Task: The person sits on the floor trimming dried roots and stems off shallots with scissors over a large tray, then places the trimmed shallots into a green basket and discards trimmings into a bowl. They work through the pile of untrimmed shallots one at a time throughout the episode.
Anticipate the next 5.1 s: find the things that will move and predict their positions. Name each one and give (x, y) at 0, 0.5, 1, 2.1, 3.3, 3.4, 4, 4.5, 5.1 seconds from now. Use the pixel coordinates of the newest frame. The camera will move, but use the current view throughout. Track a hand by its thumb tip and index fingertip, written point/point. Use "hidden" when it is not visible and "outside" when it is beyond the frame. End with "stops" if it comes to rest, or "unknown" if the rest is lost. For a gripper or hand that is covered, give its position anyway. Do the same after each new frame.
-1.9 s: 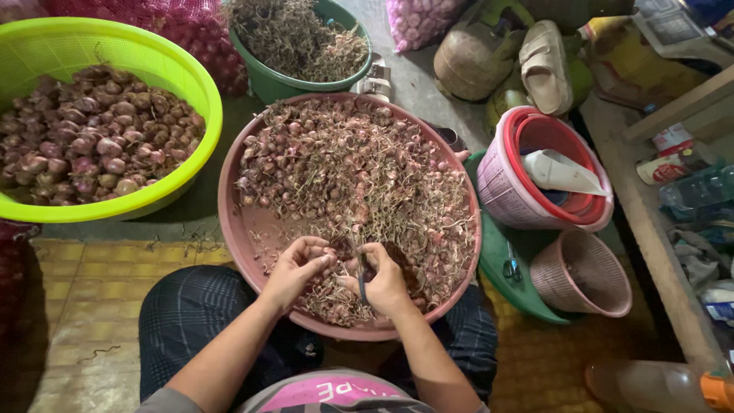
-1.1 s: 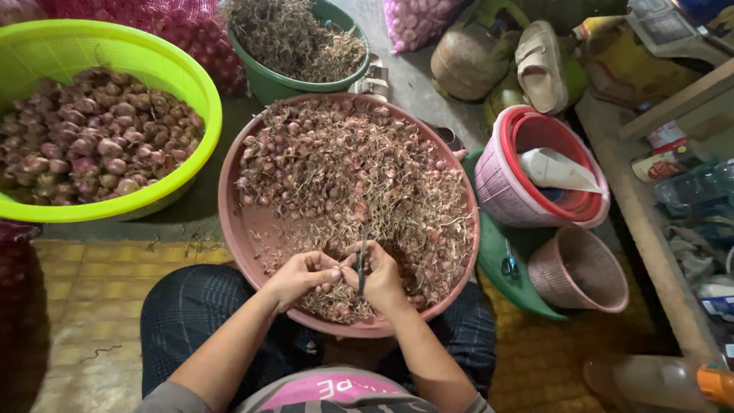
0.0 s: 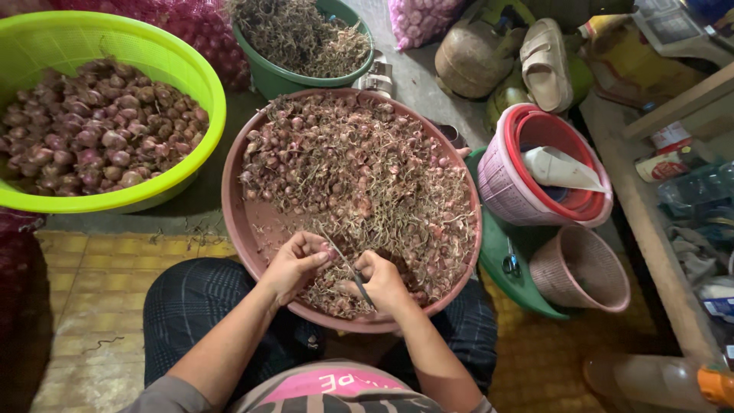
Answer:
black-handled scissors: (354, 275) (366, 270) (359, 259) (361, 270) (360, 271) (363, 268) (360, 269) (355, 257) (355, 274)
small reddish shallot: hidden hidden (333, 252) (338, 258) (338, 260) (311, 238) hidden hidden hidden
left hand: (324, 252)/(322, 241) (309, 207)/(314, 200) (331, 258)/(333, 248) (331, 261)/(332, 250) (333, 257)/(337, 252) (315, 242)/(315, 236) (265, 193)/(263, 188) (327, 259)/(328, 254) (324, 254)/(318, 250)
right hand: (339, 286)/(357, 271) (350, 276)/(365, 259) (337, 257)/(351, 237) (345, 274)/(361, 249) (342, 270)/(358, 248) (345, 267)/(359, 248) (342, 272)/(354, 254) (334, 257)/(348, 239) (341, 287)/(361, 262)

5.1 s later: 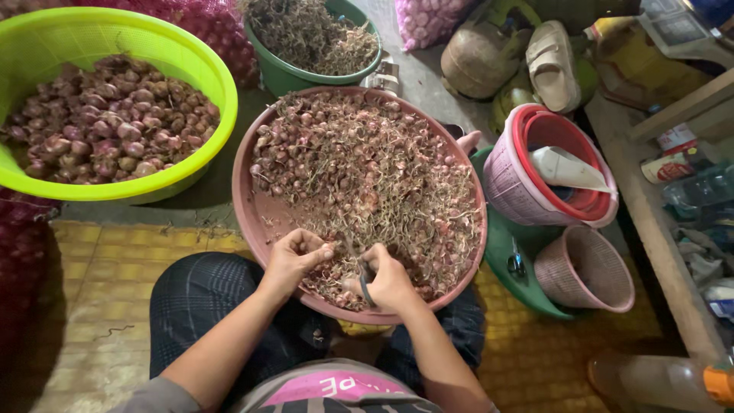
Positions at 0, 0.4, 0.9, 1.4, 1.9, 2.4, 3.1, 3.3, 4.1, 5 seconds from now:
black-handled scissors: (360, 271) (356, 275) (352, 267) (360, 269) (342, 279) (345, 270) (365, 272) (354, 276) stops
small reddish shallot: hidden hidden hidden hidden (308, 236) (317, 248) hidden hidden hidden hidden
left hand: (329, 251)/(323, 247) (330, 252)/(324, 249) (331, 236)/(328, 231) (257, 195)/(259, 190) (306, 238)/(308, 238) (316, 247)/(315, 249) (260, 185)/(257, 179) (281, 207)/(286, 208) (259, 189)/(262, 183) (264, 189)/(266, 185)
right hand: (346, 284)/(366, 260) (347, 287)/(360, 272) (338, 279)/(356, 262) (342, 271)/(359, 259) (326, 290)/(346, 262) (335, 282)/(349, 269) (345, 276)/(359, 260) (337, 283)/(348, 262) (335, 285)/(353, 267) (337, 285)/(353, 268)

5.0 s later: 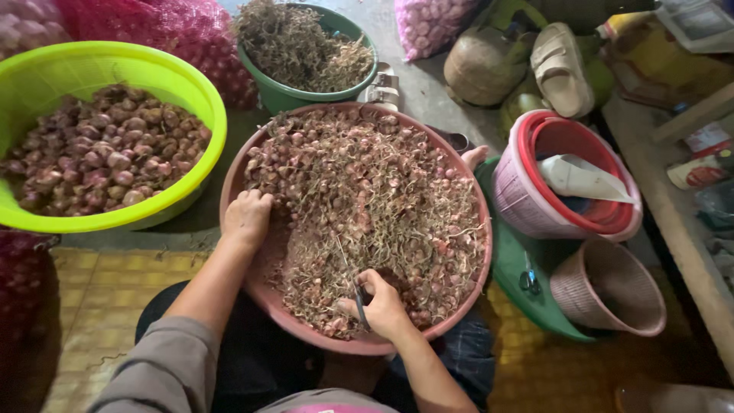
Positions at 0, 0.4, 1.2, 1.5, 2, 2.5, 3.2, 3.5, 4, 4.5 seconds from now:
black-handled scissors: (357, 290) (350, 290) (356, 286) (368, 286) (361, 289) (365, 293) (360, 289) (358, 286) (376, 289) (372, 291)
small reddish shallot: hidden (324, 269) (329, 253) (332, 252) (334, 259) (335, 267) (333, 259) (327, 264) hidden hidden
left hand: (268, 206)/(269, 202) (318, 270)/(320, 257) (327, 254)/(328, 246) (326, 255)/(326, 243) (328, 261)/(332, 254) (326, 271)/(330, 267) (333, 261)/(329, 250) (327, 261)/(318, 254) (292, 225)/(293, 223) (281, 211)/(276, 206)
right hand: (340, 304)/(357, 285) (332, 284)/(350, 263) (342, 298)/(367, 280) (346, 292)/(369, 272) (346, 301)/(368, 281) (355, 303)/(367, 290) (347, 304)/(365, 281) (346, 298)/(362, 284) (356, 288)/(373, 279) (353, 295)/(369, 282)

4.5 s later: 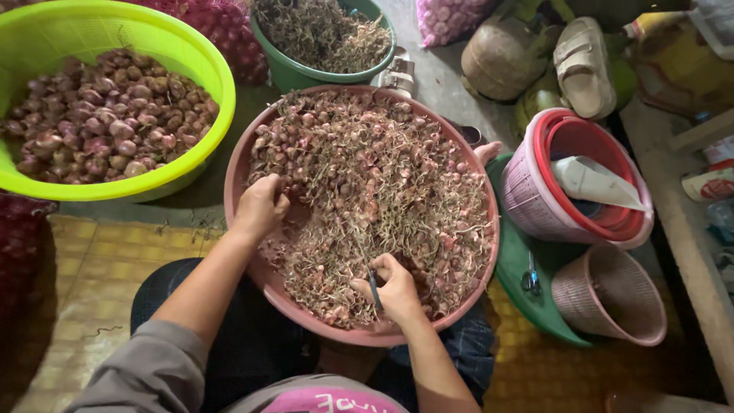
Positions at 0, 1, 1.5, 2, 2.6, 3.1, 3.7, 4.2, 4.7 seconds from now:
black-handled scissors: (372, 281) (367, 269) (372, 262) (364, 276) (365, 272) (376, 268) (383, 274) (370, 253) (371, 255)
small reddish shallot: hidden (345, 264) (352, 253) (342, 246) (340, 238) (307, 214) hidden hidden hidden
small reddish shallot: hidden hidden hidden hidden hidden hidden hidden (345, 249) (349, 267)
left hand: (284, 193)/(279, 188) (344, 266)/(343, 267) (345, 252)/(348, 248) (341, 250)/(338, 246) (334, 237)/(334, 232) (305, 210)/(304, 210) (286, 175)/(288, 174) (339, 250)/(336, 250) (346, 270)/(347, 255)
right hand: (352, 283)/(369, 272) (347, 264)/(362, 247) (358, 259)/(376, 240) (349, 285)/(369, 268) (349, 289)/(373, 265) (359, 276)/(377, 262) (362, 275)/(385, 262) (350, 252)/(364, 234) (349, 259)/(362, 239)

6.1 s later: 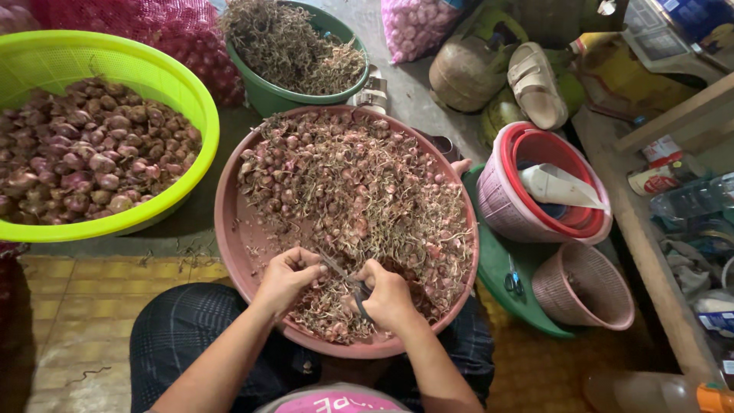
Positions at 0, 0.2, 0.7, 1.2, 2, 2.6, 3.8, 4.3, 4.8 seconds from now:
black-handled scissors: (351, 283) (352, 285) (353, 288) (351, 291) (352, 294) (356, 283) (369, 271) (354, 272) (364, 265)
small reddish shallot: (322, 268) (322, 268) (319, 270) (318, 271) (318, 270) (338, 288) hidden hidden hidden
small reddish shallot: hidden hidden hidden hidden hidden hidden hidden (303, 254) (339, 269)
left hand: (322, 268)/(318, 262) (321, 269)/(319, 261) (319, 271)/(318, 264) (318, 272)/(318, 263) (316, 271)/(315, 262) (331, 291)/(332, 282) (275, 219)/(279, 218) (301, 254)/(302, 258) (330, 275)/(329, 271)
right hand: (344, 300)/(363, 279) (345, 302)/(363, 283) (346, 304)/(362, 284) (342, 306)/(357, 284) (340, 309)/(353, 291) (339, 285)/(349, 266) (352, 272)/(362, 252) (332, 274)/(345, 252) (341, 268)/(351, 249)

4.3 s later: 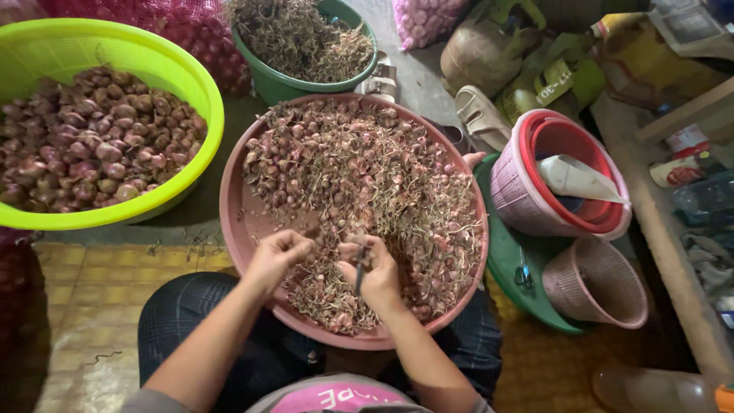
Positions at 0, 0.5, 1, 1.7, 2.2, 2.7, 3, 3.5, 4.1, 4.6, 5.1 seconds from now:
black-handled scissors: (361, 263) (371, 256) (381, 195) (344, 243) (359, 237) (353, 251) (354, 265) (354, 272) (358, 256) (351, 259) (367, 249)
small reddish shallot: (311, 244) (346, 260) hidden hidden hidden hidden hidden hidden hidden hidden hidden
small reddish shallot: hidden hidden hidden (319, 230) (311, 224) (320, 234) (322, 246) (324, 253) (338, 259) (330, 254) (343, 258)
left hand: (309, 244)/(309, 248) (337, 265)/(336, 261) (295, 235)/(298, 228) (311, 226)/(316, 224) (316, 225)/(317, 221) (320, 241)/(320, 235) (328, 255)/(322, 249) (328, 259)/(330, 252) (334, 263)/(336, 256) (327, 251)/(333, 248) (338, 261)/(340, 254)
right hand: (339, 265)/(352, 242) (348, 259)/(358, 240) (370, 172)/(363, 167) (328, 245)/(340, 218) (344, 237)/(354, 218) (340, 271)/(360, 242) (344, 285)/(360, 259) (343, 285)/(358, 266) (340, 261)/(353, 239) (334, 260)/(347, 239) (343, 253)/(355, 237)

